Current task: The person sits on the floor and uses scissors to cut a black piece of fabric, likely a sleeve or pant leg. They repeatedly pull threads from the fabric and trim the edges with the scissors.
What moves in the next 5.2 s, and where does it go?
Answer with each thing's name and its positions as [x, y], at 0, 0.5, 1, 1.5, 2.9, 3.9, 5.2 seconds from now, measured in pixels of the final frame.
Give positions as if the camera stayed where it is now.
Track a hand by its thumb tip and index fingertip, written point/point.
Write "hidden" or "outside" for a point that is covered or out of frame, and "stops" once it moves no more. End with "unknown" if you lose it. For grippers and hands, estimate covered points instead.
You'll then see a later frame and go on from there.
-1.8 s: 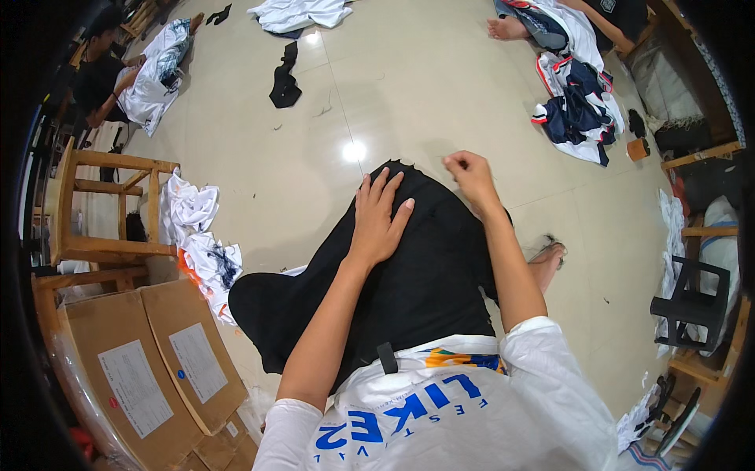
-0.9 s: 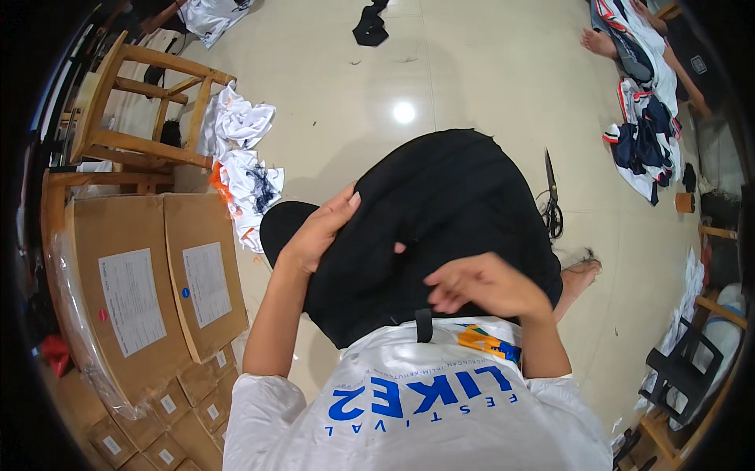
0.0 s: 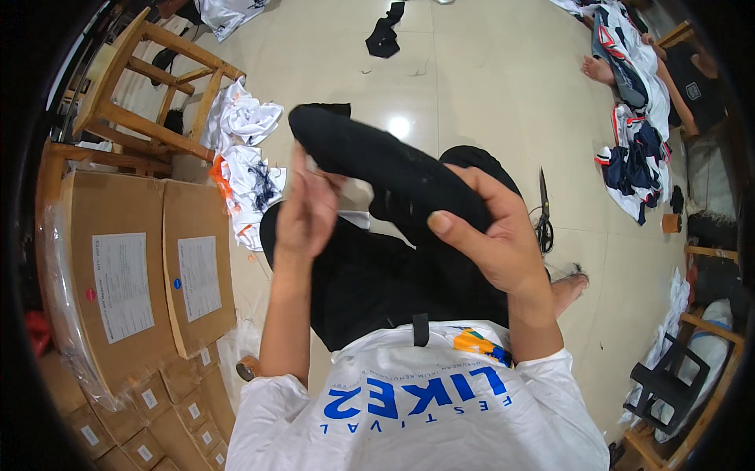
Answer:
black fabric piece: [395, 171] [392, 199] [394, 212] [416, 211] [403, 205] [401, 200] [410, 209]
left hand: [307, 171]/[328, 140] [370, 192]/[385, 174] [373, 191]/[381, 176] [350, 243]/[406, 203] [419, 216]/[421, 206] [416, 216]/[417, 210] [437, 311]/[438, 309]
right hand: [431, 219]/[426, 189] [428, 170]/[417, 168] [422, 193]/[415, 186] [443, 171]/[433, 174] [440, 237]/[442, 238] [442, 273]/[448, 270] [494, 247]/[490, 259]

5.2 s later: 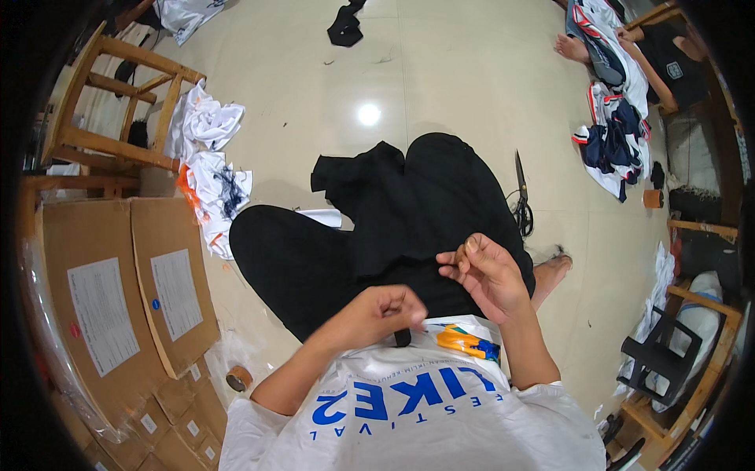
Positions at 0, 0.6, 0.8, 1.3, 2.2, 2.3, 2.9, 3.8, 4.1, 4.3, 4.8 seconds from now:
black fabric piece: [380, 206] [366, 199] [377, 180] [394, 180] [433, 215] [411, 217] [391, 182] [358, 204] [362, 205] [350, 200] [353, 202]
left hand: [417, 311]/[418, 308] [382, 167]/[375, 160] [336, 140]/[329, 128] [362, 162]/[355, 133] [387, 212]/[396, 192] [384, 210]/[387, 182] [269, 235]/[275, 214] [302, 204]/[291, 185] [322, 195]/[325, 186] [308, 190]/[311, 180] [333, 183]/[332, 175]
right hand: [472, 240]/[469, 252] [498, 246]/[497, 253] [531, 243]/[529, 250] [541, 228]/[541, 234] [422, 228]/[428, 189] [411, 226]/[420, 210] [502, 170]/[488, 162] [523, 207]/[533, 205] [517, 209]/[527, 205] [521, 206]/[531, 200] [529, 206]/[531, 208]

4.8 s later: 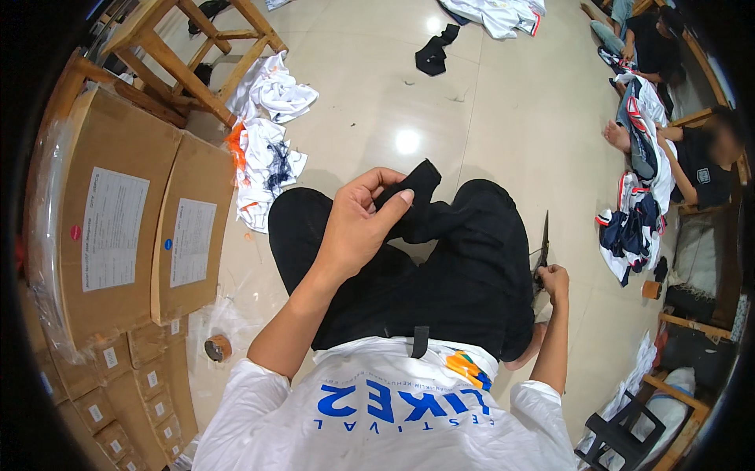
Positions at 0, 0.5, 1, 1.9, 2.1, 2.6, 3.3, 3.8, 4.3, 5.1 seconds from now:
black fabric piece: [427, 215] [423, 218] [426, 214] [451, 210] [451, 213] [443, 211] [440, 212] [441, 213] [435, 211] [393, 215]
black-handled tailor scissors: [544, 252] [552, 250] [596, 224] [583, 179] [576, 172] [568, 166] [570, 167] [568, 166] [576, 158] [551, 252]
left hand: [415, 193]/[412, 186] [409, 175]/[411, 175] [420, 175]/[424, 153] [490, 178]/[488, 148] [492, 180]/[490, 145] [484, 176]/[479, 143] [491, 176]/[485, 141] [495, 180]/[491, 143] [485, 176]/[476, 142] [214, 245]/[209, 238]
right hand: [541, 269]/[543, 271] [550, 260]/[545, 258] [581, 238]/[582, 246] [644, 203]/[641, 187] [649, 195]/[640, 174] [648, 182]/[637, 163] [648, 178]/[649, 170] [646, 178]/[645, 168] [652, 171]/[651, 160] [544, 269]/[555, 273]

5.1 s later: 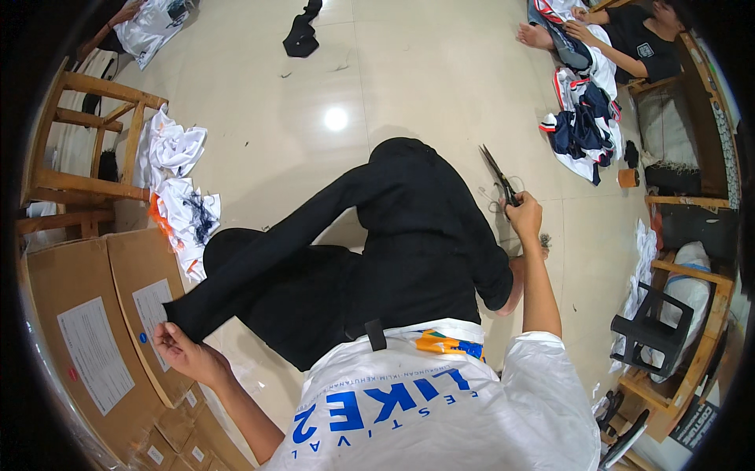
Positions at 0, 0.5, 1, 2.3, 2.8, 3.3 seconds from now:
black fabric piece: [313, 218] [322, 217] [378, 217] [328, 263] [321, 266] [340, 263]
left hand: [171, 324]/[167, 319] [197, 281]/[186, 276] [417, 180]/[417, 163] [375, 220]/[375, 213] [377, 223]/[372, 217] [376, 226]/[371, 221]
right hand: [502, 200]/[517, 199] [501, 211]/[508, 205] [464, 202]/[468, 190] [416, 212]/[420, 195] [472, 187]/[474, 181] [409, 225]/[414, 216]

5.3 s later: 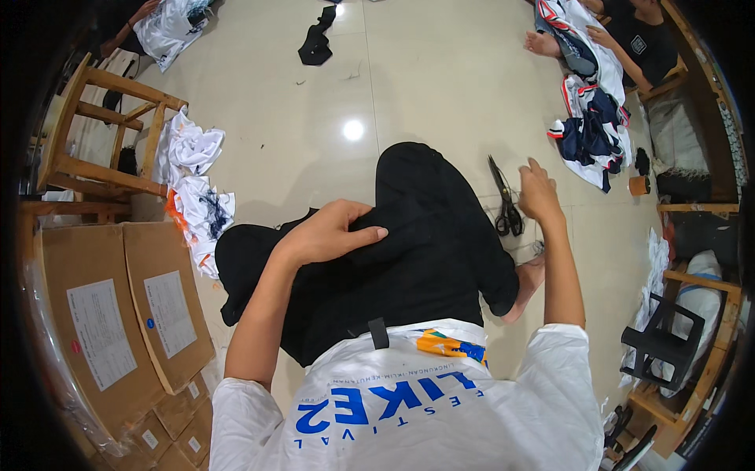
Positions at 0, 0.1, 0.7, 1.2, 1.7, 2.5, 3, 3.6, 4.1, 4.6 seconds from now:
black fabric piece: [360, 259] [361, 255] [360, 255] [359, 258] [356, 257] [359, 257] [363, 251] [362, 247] stops
left hand: [383, 233]/[373, 236] [385, 228]/[377, 231] [376, 237]/[365, 238] [373, 247]/[363, 247] [365, 242]/[361, 239] [372, 239]/[371, 231] [414, 196]/[400, 193] [412, 184]/[409, 194] [419, 171]/[421, 181] [413, 163]/[418, 177]
right hand: [528, 192]/[524, 175] [497, 189]/[491, 165] [459, 184]/[457, 190] [493, 156]/[489, 166] [543, 134]/[540, 137] [413, 202]/[407, 184] [450, 193]/[452, 192] [499, 202]/[506, 198] [506, 219]/[513, 213] [509, 230]/[516, 229]

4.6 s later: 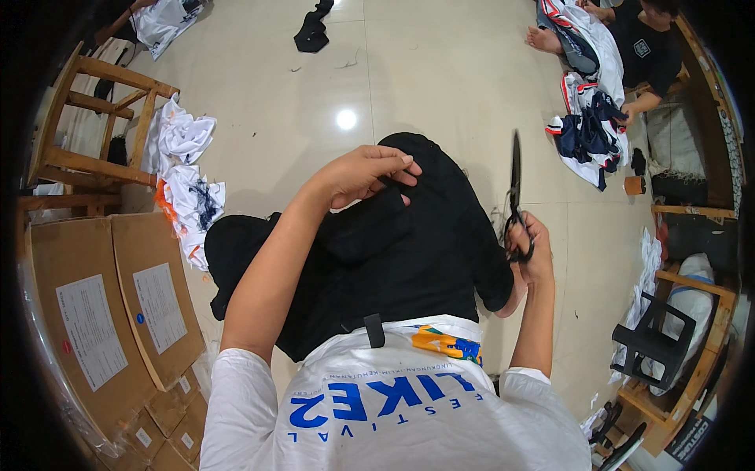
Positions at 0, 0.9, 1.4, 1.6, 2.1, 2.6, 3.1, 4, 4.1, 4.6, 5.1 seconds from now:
black fabric piece: [354, 241] [348, 243] [348, 245] [349, 247] [349, 247] [343, 248] [366, 248] [352, 248] [354, 233] [325, 237] [318, 259]
black-handled tailor scissors: [514, 200] [442, 202] [454, 200] [507, 191] [526, 205] [505, 185] [504, 195] stops
left hand: [410, 160]/[414, 174] [413, 160]/[416, 173] [409, 152]/[414, 166] [429, 166]/[426, 166] [379, 177]/[360, 168] [373, 192]/[370, 190] [395, 198]/[385, 205] [369, 246]/[365, 228] [347, 257]/[344, 239] [277, 260]/[260, 258] [236, 283]/[220, 290]
right hand: [505, 230]/[513, 229] [470, 231]/[490, 215] [480, 227]/[495, 220] [505, 217]/[520, 218] [527, 228]/[533, 228] [510, 207]/[517, 202] [461, 192]/[461, 176] [505, 122]/[501, 135] [554, 109]/[548, 117] [497, 153]/[531, 174] [585, 157]/[589, 167]

